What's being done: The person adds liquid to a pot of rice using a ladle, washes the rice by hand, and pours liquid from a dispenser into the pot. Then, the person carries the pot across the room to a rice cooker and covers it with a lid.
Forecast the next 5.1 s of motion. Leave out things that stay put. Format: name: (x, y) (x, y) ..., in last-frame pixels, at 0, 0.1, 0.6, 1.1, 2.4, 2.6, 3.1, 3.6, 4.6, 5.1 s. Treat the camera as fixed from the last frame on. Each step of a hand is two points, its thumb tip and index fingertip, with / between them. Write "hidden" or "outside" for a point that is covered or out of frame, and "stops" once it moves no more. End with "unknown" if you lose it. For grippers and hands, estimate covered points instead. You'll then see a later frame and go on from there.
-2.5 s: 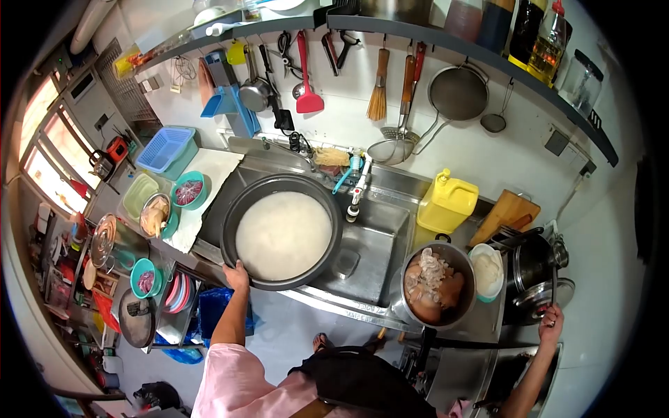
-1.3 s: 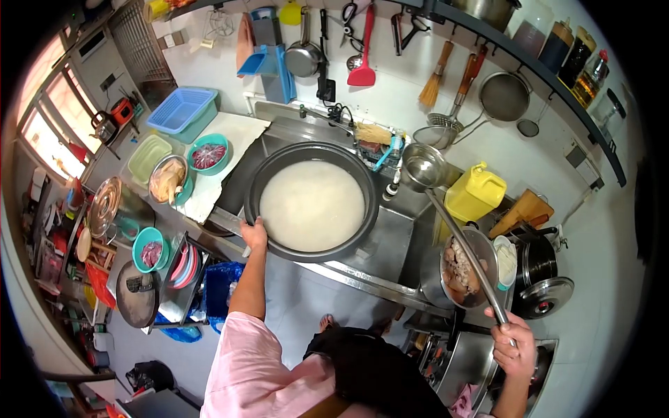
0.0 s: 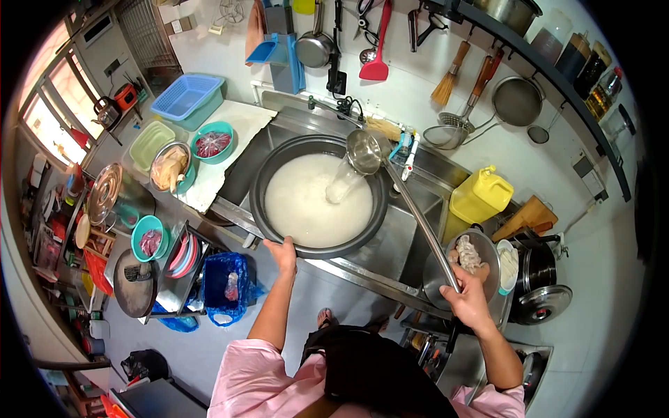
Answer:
long-handled steel ladle: (398, 184) (401, 183) (456, 178) (568, 265) (543, 273) (555, 274) (590, 279) (519, 236) (361, 207) (363, 195)
right hand: (444, 288)/(442, 270) (450, 290)/(451, 266) (482, 312)/(486, 288) (532, 331)/(532, 320) (538, 283)/(539, 289) (544, 294)/(543, 298) (582, 323)/(579, 320) (544, 349)/(533, 335) (420, 295)/(415, 284) (440, 304)/(440, 278)

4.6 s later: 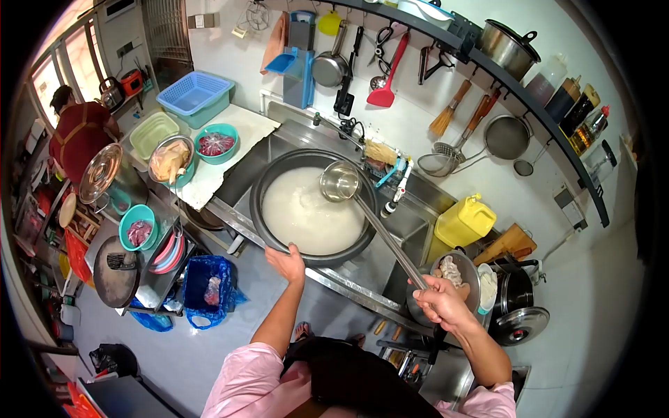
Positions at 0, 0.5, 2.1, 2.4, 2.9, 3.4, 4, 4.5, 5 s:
long-handled steel ladle: (369, 214) (370, 205) (508, 300) (521, 301) (524, 293) (555, 299) (530, 263) (424, 236) (400, 214)
right hand: (417, 295)/(412, 286) (433, 305)/(433, 282) (500, 311)/(502, 311) (509, 305)/(510, 308) (516, 304)/(517, 311) (545, 325)/(547, 331) (533, 354)/(531, 349) (469, 319)/(466, 317) (436, 289)/(437, 289)

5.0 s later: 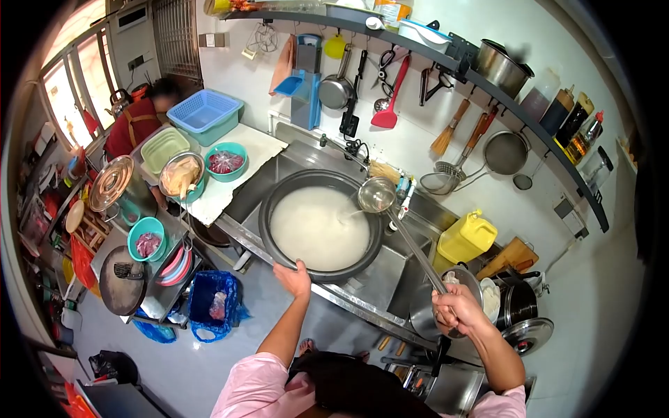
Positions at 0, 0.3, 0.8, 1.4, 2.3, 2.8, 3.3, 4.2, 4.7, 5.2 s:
long-handled steel ladle: (401, 230) (387, 218) (377, 209) (416, 209) (548, 300) (526, 311) (526, 301) (559, 296) (468, 255) (409, 239)
right hand: (436, 299)/(437, 299) (421, 286)/(424, 284) (426, 297)/(427, 290) (469, 321)/(475, 312) (522, 339)/(521, 343) (514, 314)/(511, 318) (516, 311)/(518, 318) (552, 351)/(552, 353) (505, 348)/(499, 343) (452, 311)/(451, 309)

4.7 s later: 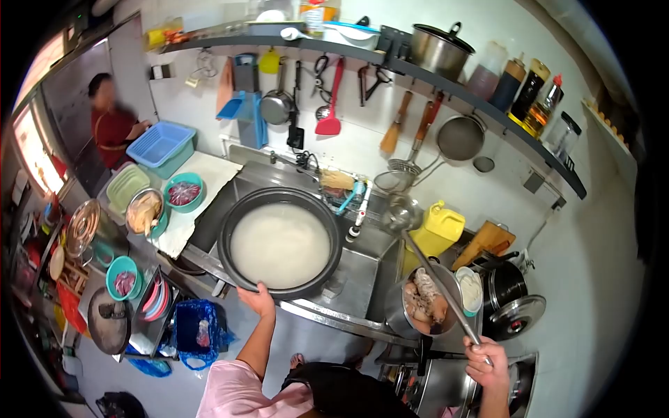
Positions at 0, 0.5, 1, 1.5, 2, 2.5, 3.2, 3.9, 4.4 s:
long-handled steel ladle: (420, 256) (350, 250) (335, 232) (314, 224) (320, 218) (417, 219) (534, 277) (504, 291) (509, 294)
right hand: (477, 348)/(470, 343) (408, 318)/(406, 316) (386, 298)/(386, 294) (371, 299)/(372, 293) (414, 309)/(413, 296) (462, 329)/(464, 323) (510, 336)/(509, 340) (501, 298)/(502, 302) (514, 297)/(516, 299)

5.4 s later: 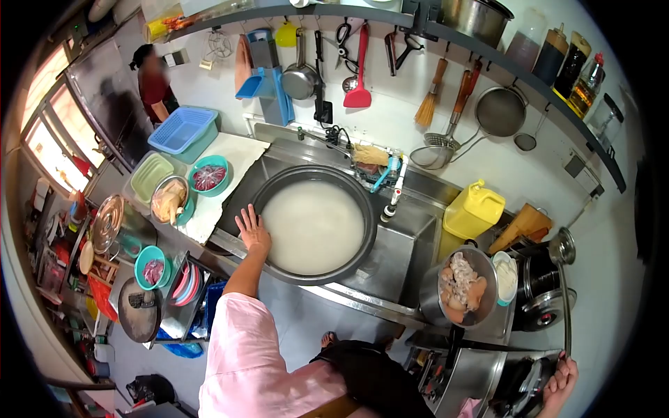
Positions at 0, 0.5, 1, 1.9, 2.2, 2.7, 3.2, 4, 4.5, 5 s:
long-handled steel ladle: (565, 287) (484, 261) (384, 250) (394, 234) (446, 233) (559, 280) (568, 302) (529, 297) (517, 301) (514, 305)
left hand: (265, 231)/(259, 215) (263, 237)/(263, 229) (267, 257)/(243, 251) (268, 258)/(244, 251) (268, 258)/(245, 251) (268, 256)/(246, 248) (263, 255)/(244, 250) (270, 256)/(248, 252) (273, 254)/(251, 252) (265, 253)/(258, 251)
right hand: (573, 358)/(567, 354) (519, 378)/(511, 370) (445, 340)/(436, 334) (464, 327)/(448, 322) (517, 347)/(499, 341) (562, 367)/(556, 359) (569, 338)/(565, 338) (508, 321)/(511, 321) (488, 332)/(492, 331) (485, 355)/(485, 354)

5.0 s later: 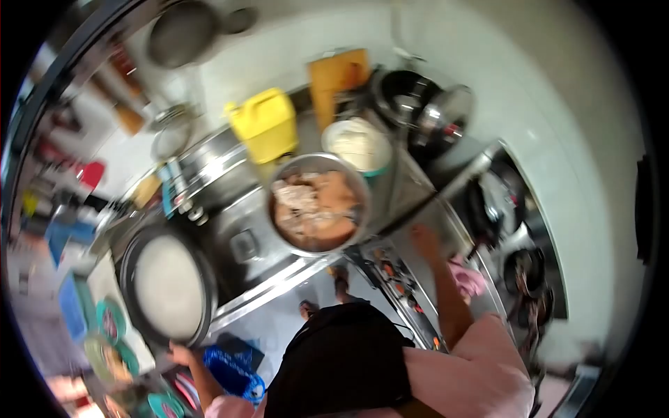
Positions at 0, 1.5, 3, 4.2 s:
left hand: (169, 339)/(168, 341) (185, 362)/(182, 360) (171, 340)/(163, 338) (187, 332)/(180, 340)
right hand: (412, 231)/(413, 228) (387, 315)/(378, 312) (180, 234)/(176, 233) (202, 258)/(193, 254)

